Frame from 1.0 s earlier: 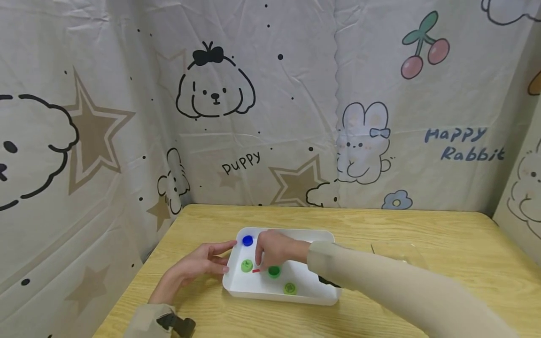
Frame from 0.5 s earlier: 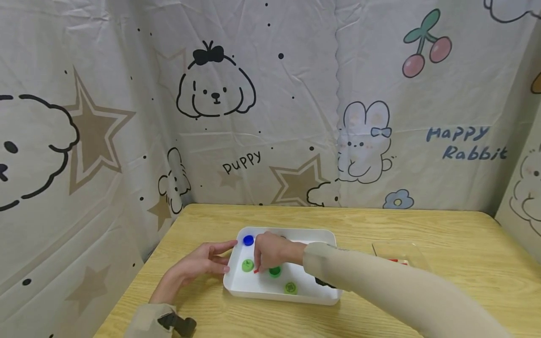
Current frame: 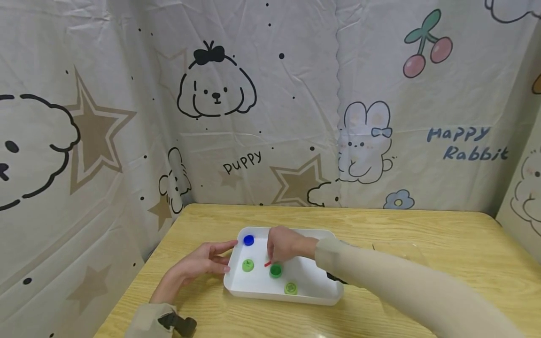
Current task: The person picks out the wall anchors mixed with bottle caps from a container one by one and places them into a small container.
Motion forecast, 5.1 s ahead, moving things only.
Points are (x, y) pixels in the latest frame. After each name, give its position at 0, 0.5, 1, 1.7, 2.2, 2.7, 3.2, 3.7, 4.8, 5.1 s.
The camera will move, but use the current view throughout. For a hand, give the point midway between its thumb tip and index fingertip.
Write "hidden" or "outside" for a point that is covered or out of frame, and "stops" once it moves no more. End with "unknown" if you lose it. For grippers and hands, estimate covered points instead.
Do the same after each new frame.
red wall anchor: (268, 264) (288, 259) (293, 259) (292, 258) (292, 258) (292, 258) (293, 256) (293, 254) (299, 253) (302, 252)
right hand: (272, 258) (291, 255) (296, 256) (290, 258) (290, 258) (290, 258) (291, 256) (291, 254) (296, 253) (298, 252)

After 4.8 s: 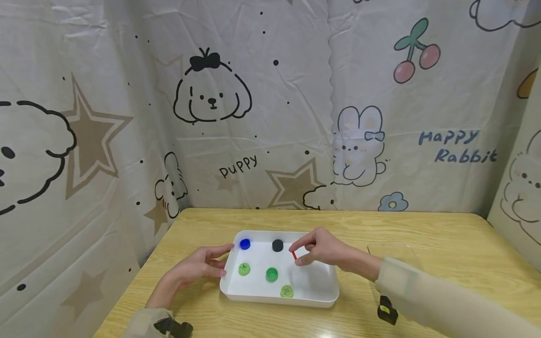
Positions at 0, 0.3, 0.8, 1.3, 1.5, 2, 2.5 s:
red wall anchor: (294, 255) (297, 255) (305, 251) (323, 252) (330, 251) (346, 252) (367, 254)
right hand: (292, 256) (294, 254) (301, 251) (318, 251) (326, 250) (340, 249) (361, 252)

